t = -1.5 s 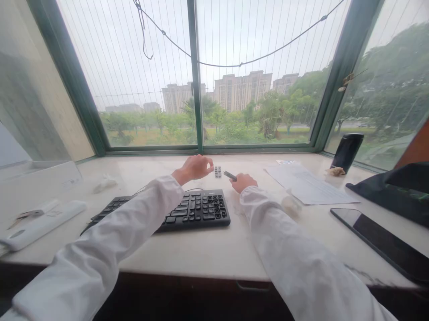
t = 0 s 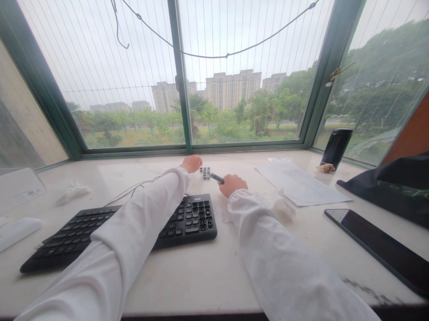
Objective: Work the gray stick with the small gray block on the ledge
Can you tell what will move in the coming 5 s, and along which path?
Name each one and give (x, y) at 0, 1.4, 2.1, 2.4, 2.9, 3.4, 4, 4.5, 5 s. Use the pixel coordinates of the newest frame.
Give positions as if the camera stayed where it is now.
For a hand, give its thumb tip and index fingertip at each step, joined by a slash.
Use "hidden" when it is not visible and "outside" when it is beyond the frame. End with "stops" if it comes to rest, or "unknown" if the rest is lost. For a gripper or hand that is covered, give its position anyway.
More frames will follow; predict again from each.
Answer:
gray stick tool: (218, 178) (233, 159) (212, 177) (209, 178) (210, 179) (213, 178) (204, 181) stops
left hand: (201, 165)/(201, 166) (195, 210)/(195, 209) (194, 219)/(197, 214) stops
right hand: (220, 183)/(225, 184) (219, 158)/(221, 172) (199, 176)/(205, 191) (195, 176)/(202, 191) (197, 176)/(203, 193) (200, 176)/(205, 192) (189, 182)/(198, 199) (187, 183)/(194, 201) (187, 184)/(194, 201)

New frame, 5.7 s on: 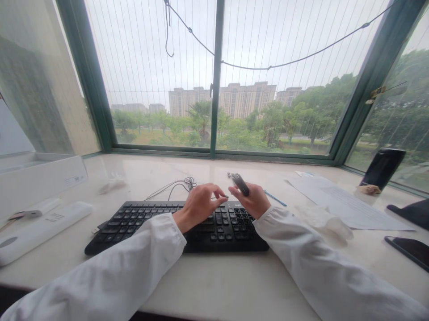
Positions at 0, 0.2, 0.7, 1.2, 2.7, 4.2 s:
gray stick tool: (241, 185) (236, 189) (236, 188) (236, 188) (250, 186) (249, 186)
left hand: (228, 199)/(224, 198) (225, 199)/(222, 198) (225, 198)/(225, 194) (225, 199)/(223, 196) (229, 179)/(228, 177) (230, 178)/(230, 178)
right hand: (230, 189)/(234, 195) (226, 195)/(228, 198) (228, 194)/(228, 200) (229, 194)/(227, 200) (255, 193)/(257, 192) (253, 192)/(255, 192)

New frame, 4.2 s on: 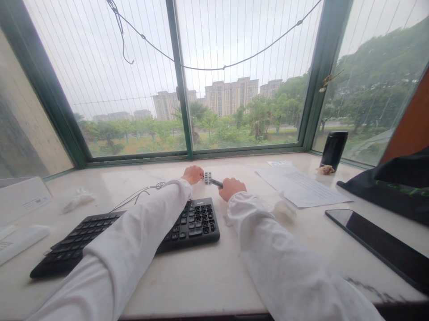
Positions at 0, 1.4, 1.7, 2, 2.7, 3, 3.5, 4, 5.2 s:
gray stick tool: (217, 183) (217, 183) (216, 170) (211, 174) (214, 183) (214, 185) (204, 191) (200, 199) (196, 196)
left hand: (203, 177)/(204, 177) (202, 174)/(202, 175) (200, 189)/(198, 191) (196, 220)/(197, 218) (198, 229)/(199, 225) (196, 226)/(199, 226) (195, 225)/(198, 225) (195, 224)/(197, 225) (185, 200)/(185, 200)
right hand: (220, 188)/(224, 188) (220, 187)/(223, 188) (212, 171)/(213, 181) (200, 171)/(204, 190) (201, 182)/(208, 197) (201, 185)/(206, 200) (187, 194)/(197, 213) (183, 201)/(192, 217) (191, 198)/(196, 200)

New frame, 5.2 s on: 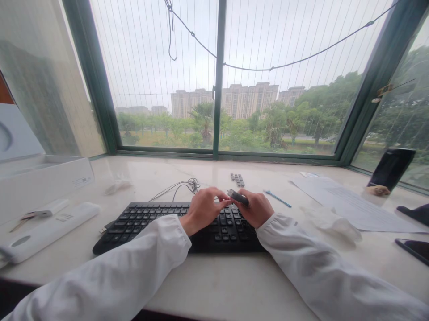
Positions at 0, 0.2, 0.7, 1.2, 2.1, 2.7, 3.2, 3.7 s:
gray stick tool: (239, 198) (236, 199) (238, 200) (237, 200) (251, 187) (256, 186) stops
small gray keycap: (228, 200) (225, 198) (227, 201) (224, 198) (216, 199) (225, 184) (232, 178) (233, 179)
left hand: (230, 200)/(228, 201) (227, 199)/(227, 198) (231, 204)/(225, 200) (226, 201)/(224, 197) (218, 197)/(218, 196) (226, 185)/(225, 185) (233, 181)/(231, 180) (234, 181)/(233, 181)
right hand: (234, 199)/(236, 202) (232, 200)/(236, 206) (233, 200)/(236, 207) (234, 201)/(231, 200) (251, 190)/(253, 194) (260, 191)/(261, 193) stops

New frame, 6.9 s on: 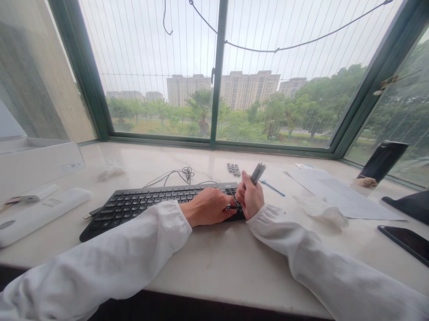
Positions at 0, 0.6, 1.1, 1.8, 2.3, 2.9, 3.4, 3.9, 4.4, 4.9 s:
gray stick tool: (257, 175) (238, 195) (246, 202) (254, 192) (251, 201) (259, 177) (240, 183) stops
right hand: (243, 170)/(247, 185) (222, 196)/(229, 206) (227, 199)/(239, 212) (235, 190)/(242, 205) (228, 201)/(238, 214) (246, 174)/(253, 186) (238, 187)/(243, 193) (238, 187)/(242, 190) stops

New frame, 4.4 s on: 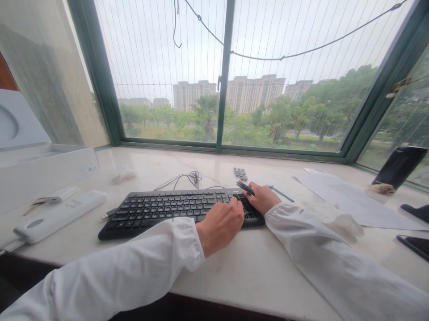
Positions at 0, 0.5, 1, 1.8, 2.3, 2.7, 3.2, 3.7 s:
small gray keycap: hidden hidden hidden (243, 205) (239, 202) (236, 199) (232, 196) (235, 196)
left hand: (240, 215)/(235, 214) (234, 213)/(236, 215) (244, 218)/(233, 214) (243, 211)/(234, 207) (229, 200)/(221, 196) (230, 200)/(222, 197) (235, 197)/(227, 195) (236, 201)/(231, 195)
right hand: (245, 191)/(249, 193) (245, 191)/(249, 193) (245, 192)/(249, 193) (245, 192)/(249, 193) (243, 214)/(250, 210) (245, 214)/(249, 209) (238, 196)/(242, 202) (237, 198)/(238, 204)

